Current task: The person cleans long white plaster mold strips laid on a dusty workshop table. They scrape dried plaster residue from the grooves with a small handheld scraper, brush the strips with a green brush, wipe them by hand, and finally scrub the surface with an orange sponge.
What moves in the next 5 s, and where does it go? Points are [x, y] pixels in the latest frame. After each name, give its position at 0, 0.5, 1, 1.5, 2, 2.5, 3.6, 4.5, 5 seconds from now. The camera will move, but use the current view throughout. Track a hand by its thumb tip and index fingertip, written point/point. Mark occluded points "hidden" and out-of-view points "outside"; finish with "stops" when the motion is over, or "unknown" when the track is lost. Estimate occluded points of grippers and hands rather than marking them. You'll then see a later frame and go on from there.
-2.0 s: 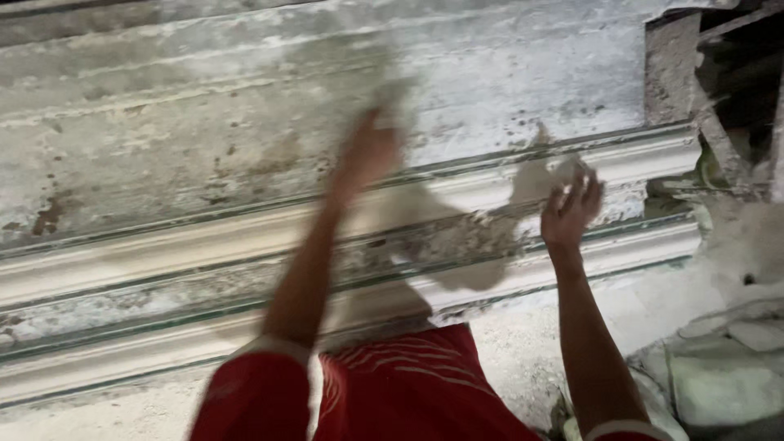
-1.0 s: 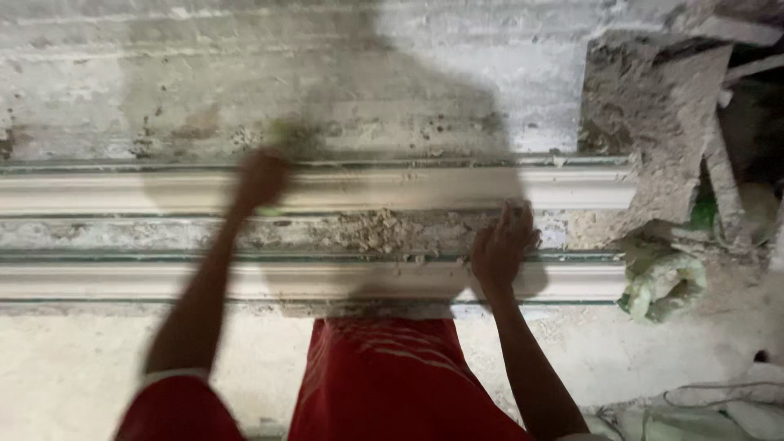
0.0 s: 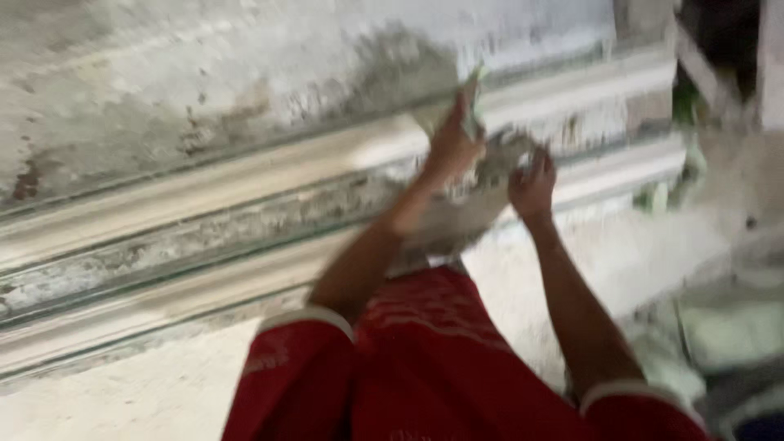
green hand brush: [469, 108] [419, 172] [403, 269] [443, 248] [467, 248] [539, 231] [636, 213] [467, 178] [294, 258]
left hand: [476, 129]/[462, 90] [425, 206]/[444, 163] [360, 286]/[399, 255] [396, 260]/[439, 264] [448, 246]/[466, 250] [505, 241]/[528, 248] [611, 216]/[618, 209] [456, 178]/[451, 145] [292, 257]/[261, 253]
right hand: [519, 162]/[541, 135] [509, 254]/[531, 239] [452, 284]/[452, 278] [434, 300]/[431, 278] [441, 293]/[437, 276] [470, 277]/[470, 265] [546, 251]/[545, 240] [601, 236]/[596, 222] [578, 148]/[582, 133]

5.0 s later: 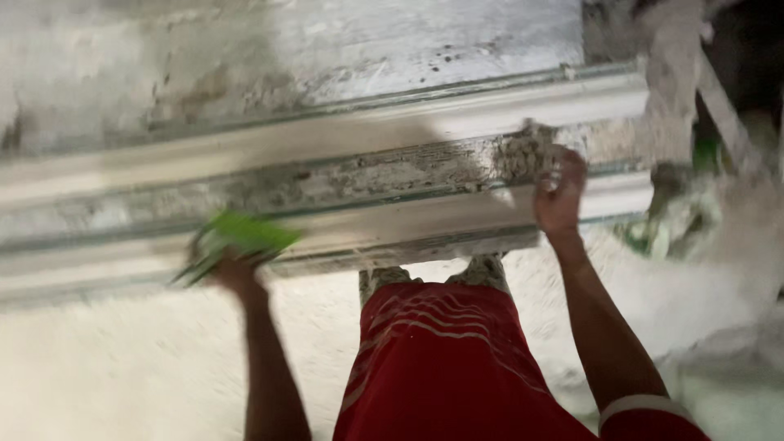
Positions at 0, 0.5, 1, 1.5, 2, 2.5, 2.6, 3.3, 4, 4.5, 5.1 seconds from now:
green hand brush: [243, 240] [500, 176] [607, 168] [498, 152] [302, 126] [399, 68] [402, 98] [645, 34] [580, 99] [620, 201] [451, 285]
left hand: [239, 238]/[213, 230] [488, 177]/[475, 158] [594, 149]/[580, 135] [521, 161]/[504, 149] [299, 103]/[280, 95] [411, 67]/[390, 52] [424, 69]/[401, 59] outside [572, 103]/[564, 64] [608, 203]/[576, 176] [442, 302]/[432, 280]
right hand: [546, 174]/[549, 159] [644, 135]/[646, 116] [661, 97]/[626, 103] [650, 102]/[625, 99] [663, 62]/[642, 63] [671, 44]/[654, 46] [670, 46]/[649, 50] [709, 38]/[680, 36] [681, 37]/[670, 19] [641, 115]/[617, 118] [497, 210]/[464, 216]

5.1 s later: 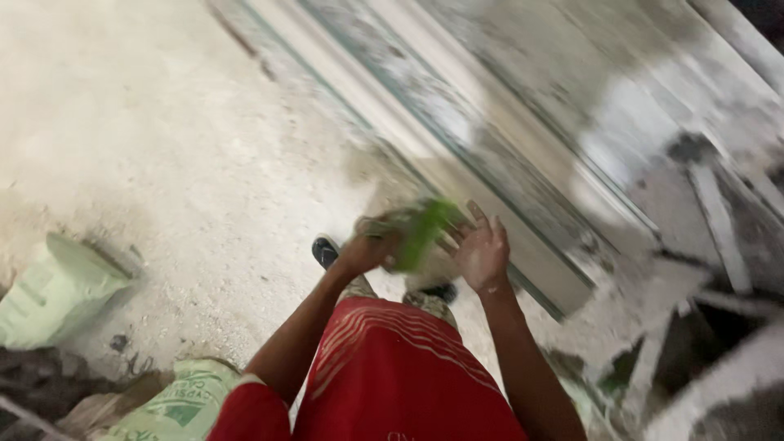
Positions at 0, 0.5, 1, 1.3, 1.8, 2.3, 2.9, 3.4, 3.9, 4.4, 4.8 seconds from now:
green hand brush: [414, 233] [150, 147] [14, 1] outside outside outside outside outside outside outside hidden
left hand: [398, 234]/[405, 218] [161, 155]/[168, 143] [42, 36]/[35, 17] outside outside outside outside outside outside outside outside
right hand: [495, 221]/[468, 207] [253, 105]/[248, 112] outside outside outside outside outside outside outside outside outside

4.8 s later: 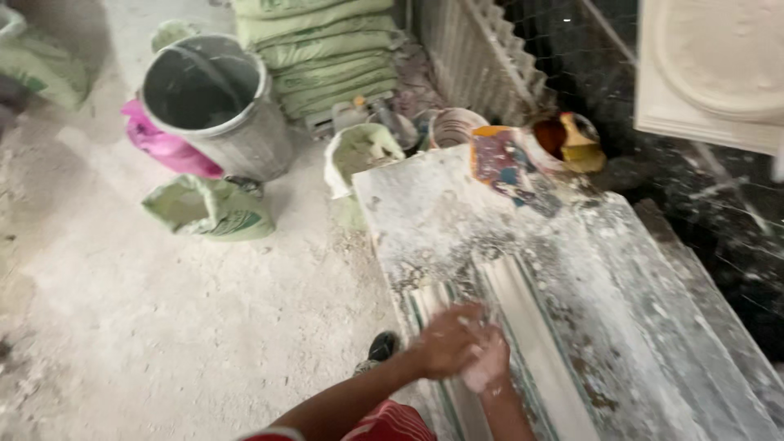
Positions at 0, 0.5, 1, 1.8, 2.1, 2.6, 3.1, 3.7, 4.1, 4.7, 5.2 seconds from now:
long plaster mold strip: [539, 355] [539, 355] [539, 355] [539, 355] [539, 355] outside outside outside outside outside outside
left hand: [482, 350]/[493, 329] [386, 288]/[410, 280] [401, 364]/[409, 336] [427, 305]/[431, 294] [443, 292]/[437, 261] [519, 298]/[523, 273] [531, 292]/[517, 259] [524, 283]/[505, 255] [517, 279]/[501, 256] [535, 260]/[517, 268] [573, 370]/[585, 352]
right hand: [493, 310]/[468, 295] [403, 297]/[406, 271] [456, 336]/[418, 323] outside outside outside outside outside outside outside outside

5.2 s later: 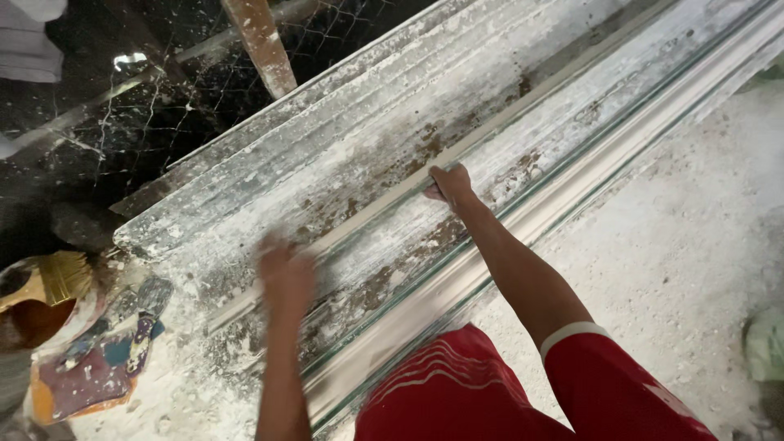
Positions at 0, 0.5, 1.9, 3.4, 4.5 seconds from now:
long plaster mold strip: [435, 172] [443, 158] [506, 154] [382, 168] [369, 159]
left hand: [306, 263]/[288, 249] [366, 208]/[371, 197] [352, 292]/[351, 272] [326, 184]/[314, 173] [305, 267]/[293, 255]
right hand: [426, 165]/[426, 170] [451, 155]/[442, 156] [545, 121]/[549, 132] [477, 70]/[490, 64] [525, 184]/[527, 165]

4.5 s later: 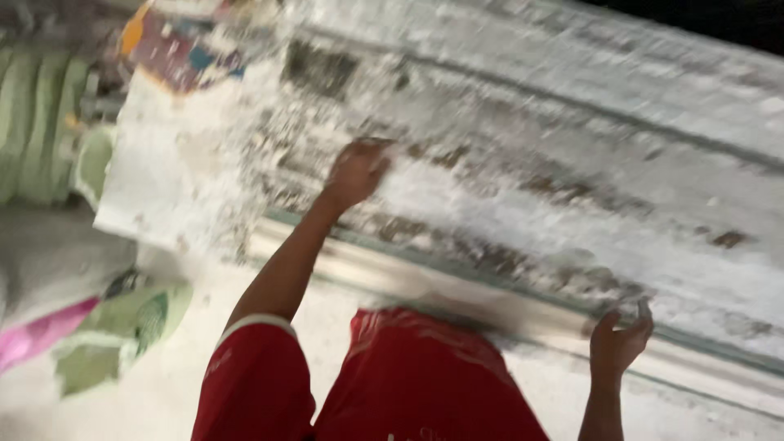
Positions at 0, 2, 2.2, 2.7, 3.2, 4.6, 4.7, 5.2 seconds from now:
long plaster mold strip: [514, 306] [541, 338] [548, 333] [570, 316] [605, 307] [732, 216] [747, 192] [610, 182]
left hand: [384, 160]/[387, 141] [326, 193]/[303, 175] [384, 237]/[379, 205] [495, 279]/[504, 266] [482, 273]/[493, 262] [498, 151]/[497, 145] [508, 146]/[509, 134] [524, 143]/[532, 109]
right hand: [616, 310]/[641, 300] [555, 328]/[534, 331] [564, 319]/[548, 323] [577, 290]/[561, 299] [763, 416]/[749, 371] outside outside outside

